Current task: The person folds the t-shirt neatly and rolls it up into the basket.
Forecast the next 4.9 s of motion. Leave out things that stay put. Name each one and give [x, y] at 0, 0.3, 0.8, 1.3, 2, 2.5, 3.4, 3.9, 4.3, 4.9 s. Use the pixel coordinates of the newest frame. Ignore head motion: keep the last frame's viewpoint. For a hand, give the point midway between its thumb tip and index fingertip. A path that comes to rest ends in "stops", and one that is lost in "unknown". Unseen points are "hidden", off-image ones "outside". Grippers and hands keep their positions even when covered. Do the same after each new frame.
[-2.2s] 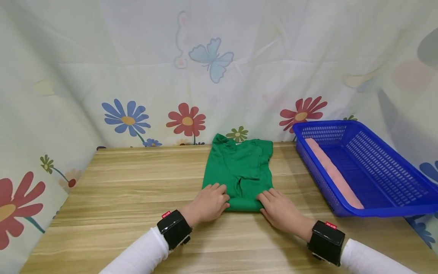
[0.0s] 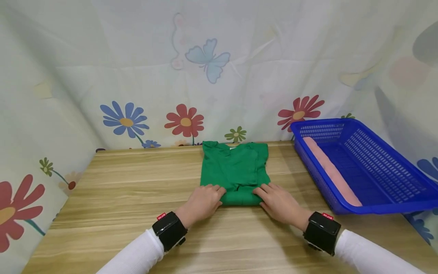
green t-shirt: [235, 174] [233, 176] [233, 174] [233, 174] [233, 172] [232, 180] [232, 177] [231, 178] stops
left hand: [226, 195] [225, 196] [225, 187] [224, 195] [224, 190] [222, 191] [220, 189] [222, 190] [222, 189] [222, 183]
right hand: [259, 196] [259, 195] [260, 187] [261, 189] [259, 190] [259, 193] [254, 187] [252, 189] [253, 189] [253, 181]

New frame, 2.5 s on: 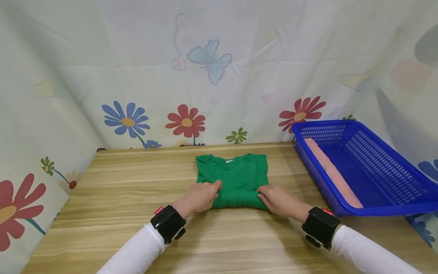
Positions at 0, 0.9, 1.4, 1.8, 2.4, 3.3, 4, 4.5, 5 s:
left hand: [223, 191] [221, 189] [223, 191] [223, 190] [223, 184] [224, 185] [223, 184] [223, 178] [222, 179]
right hand: [260, 194] [255, 187] [253, 190] [254, 190] [254, 182] [253, 185] [253, 187] [253, 180] [256, 180]

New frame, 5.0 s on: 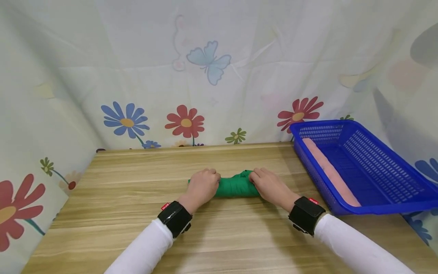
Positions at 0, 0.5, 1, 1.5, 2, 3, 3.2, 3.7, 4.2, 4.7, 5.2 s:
right hand: [255, 180] [253, 184] [254, 183] [255, 177] [255, 174] [248, 184] [248, 185] [239, 184] [239, 184] [240, 185] [243, 178]

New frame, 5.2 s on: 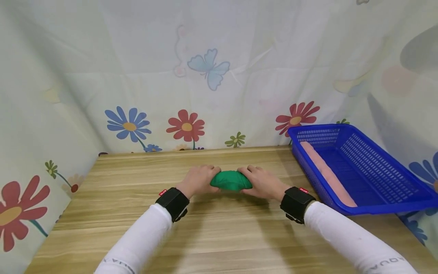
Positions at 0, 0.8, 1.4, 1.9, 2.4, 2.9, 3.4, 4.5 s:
green t-shirt: [231, 180] [247, 165] [265, 152] [300, 136] [324, 134] [335, 138] [340, 145] [335, 154]
left hand: [223, 181] [238, 166] [253, 155] [262, 166] [259, 177] [254, 182] [252, 184] [247, 187]
right hand: [242, 179] [259, 165] [281, 154] [312, 143] [333, 140] [346, 146] [351, 152] [348, 159]

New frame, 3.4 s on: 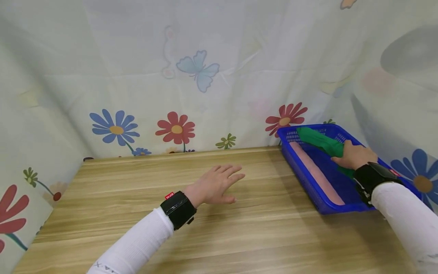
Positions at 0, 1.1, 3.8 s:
green t-shirt: [327, 145] [323, 153] hidden

